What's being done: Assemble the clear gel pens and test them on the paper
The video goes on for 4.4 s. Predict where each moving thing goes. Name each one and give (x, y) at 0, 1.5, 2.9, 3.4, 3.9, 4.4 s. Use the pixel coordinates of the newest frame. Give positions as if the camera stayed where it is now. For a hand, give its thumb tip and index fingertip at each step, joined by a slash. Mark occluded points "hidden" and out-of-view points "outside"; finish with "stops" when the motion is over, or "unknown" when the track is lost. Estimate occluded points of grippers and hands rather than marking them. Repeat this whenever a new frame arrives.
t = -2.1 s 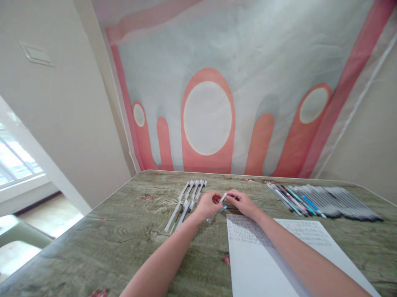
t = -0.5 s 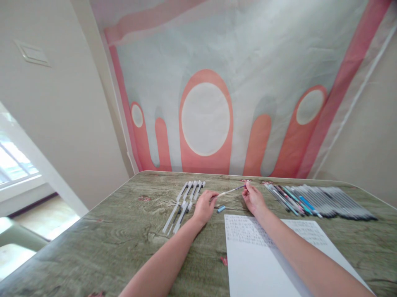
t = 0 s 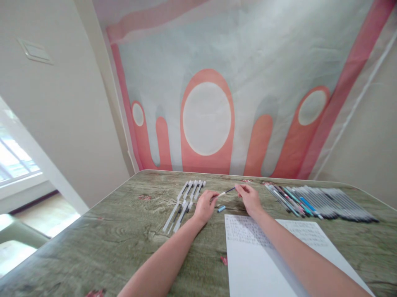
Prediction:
small pen tip cone: (218, 205) (217, 207) (227, 194) stops
right hand: (237, 187)/(236, 189) (218, 207)/(219, 208) (227, 196)/(226, 196) stops

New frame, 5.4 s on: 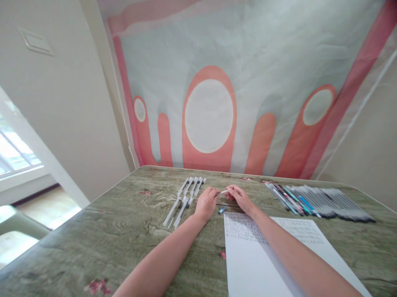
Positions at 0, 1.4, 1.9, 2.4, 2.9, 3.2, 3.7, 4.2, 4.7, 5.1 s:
white pen barrel: (221, 192) (221, 194) (221, 194) (221, 193) (221, 193) (221, 193) (221, 194) (220, 190) (276, 177) (319, 228)
left hand: (217, 197)/(221, 194) (218, 198)/(221, 195) (217, 198)/(221, 195) (217, 198)/(221, 195) (217, 199)/(221, 195) (217, 198)/(221, 195) (217, 198)/(220, 196) (238, 213)/(239, 208) (272, 278)/(268, 234) unknown
right hand: (229, 190)/(226, 192) (229, 191)/(227, 194) (230, 189)/(227, 195) (229, 191)/(226, 191) (228, 192)/(227, 194) (229, 191)/(227, 192) (228, 193)/(226, 193) (230, 191)/(229, 191) (262, 175)/(262, 175) (293, 226)/(296, 233)

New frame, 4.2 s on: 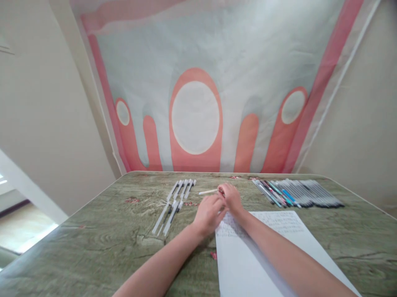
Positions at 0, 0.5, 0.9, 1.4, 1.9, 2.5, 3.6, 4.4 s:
white pen barrel: (210, 191) (261, 175) (300, 219) (298, 225) (297, 225) (298, 225) (259, 188) (255, 194)
left hand: (227, 212)/(228, 208) (260, 273)/(256, 230) unknown
right hand: (220, 192)/(218, 192) (248, 173)/(248, 173) (278, 220)/(281, 226) (280, 225)/(284, 230) (280, 226)/(285, 231) (281, 226)/(285, 231) (250, 190)/(249, 192) (246, 192)/(244, 194)

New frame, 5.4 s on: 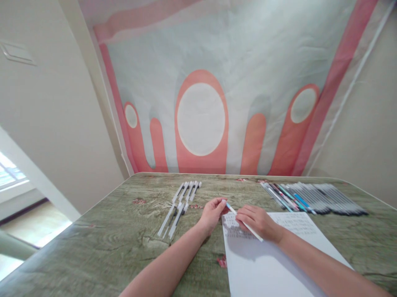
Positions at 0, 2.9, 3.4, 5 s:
white pen barrel: (246, 224) hidden (269, 198) (269, 198)
clear pen cap: (200, 184) (200, 184) (200, 184) (208, 188)
left hand: (226, 203)/(227, 201) (245, 239)/(241, 216) (213, 201)/(214, 195) (206, 196)/(208, 195)

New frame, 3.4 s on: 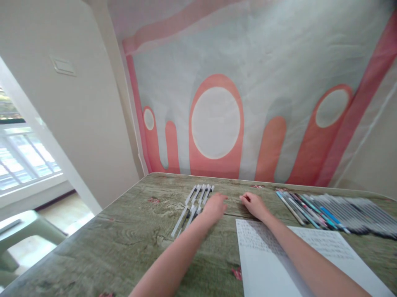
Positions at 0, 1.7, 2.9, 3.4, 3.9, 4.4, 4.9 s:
clear gel pen barrel: (210, 192) (216, 194) (221, 202) (223, 201) (223, 200) (218, 191) (215, 197)
clear pen cap: (213, 188) (223, 191) (227, 193) stops
gel ink refill: hidden hidden hidden (228, 208) (227, 209) (232, 209) (242, 222)
left hand: (228, 205)/(229, 199) (220, 199)/(222, 199) (219, 205)/(221, 204) (224, 204)/(225, 202) (221, 204)/(223, 202) (218, 195)/(219, 189) (213, 192)/(211, 190)
right hand: (242, 197)/(244, 203) (242, 197)/(243, 202) (242, 198)/(242, 202) (239, 201)/(238, 202) (230, 212)/(230, 213) (234, 206)/(233, 207) (230, 214)/(228, 212)

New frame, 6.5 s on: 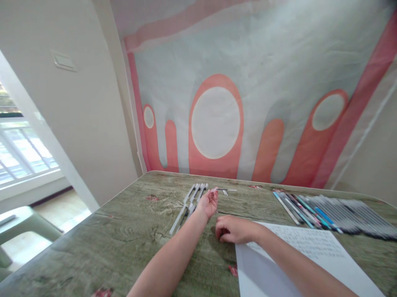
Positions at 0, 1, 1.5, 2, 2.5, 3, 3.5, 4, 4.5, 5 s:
clear gel pen barrel: (212, 191) (214, 191) (217, 191) (220, 193) stops
small dark pen tip: (220, 238) (231, 199) stops
right hand: (223, 241)/(220, 242) (233, 202)/(244, 185) (232, 201)/(234, 186) (233, 199)/(230, 196) (232, 199)/(231, 195) (232, 199)/(229, 196) (233, 199)/(230, 198) (234, 197)/(231, 199) (233, 198)/(231, 197) (234, 197)/(231, 201)

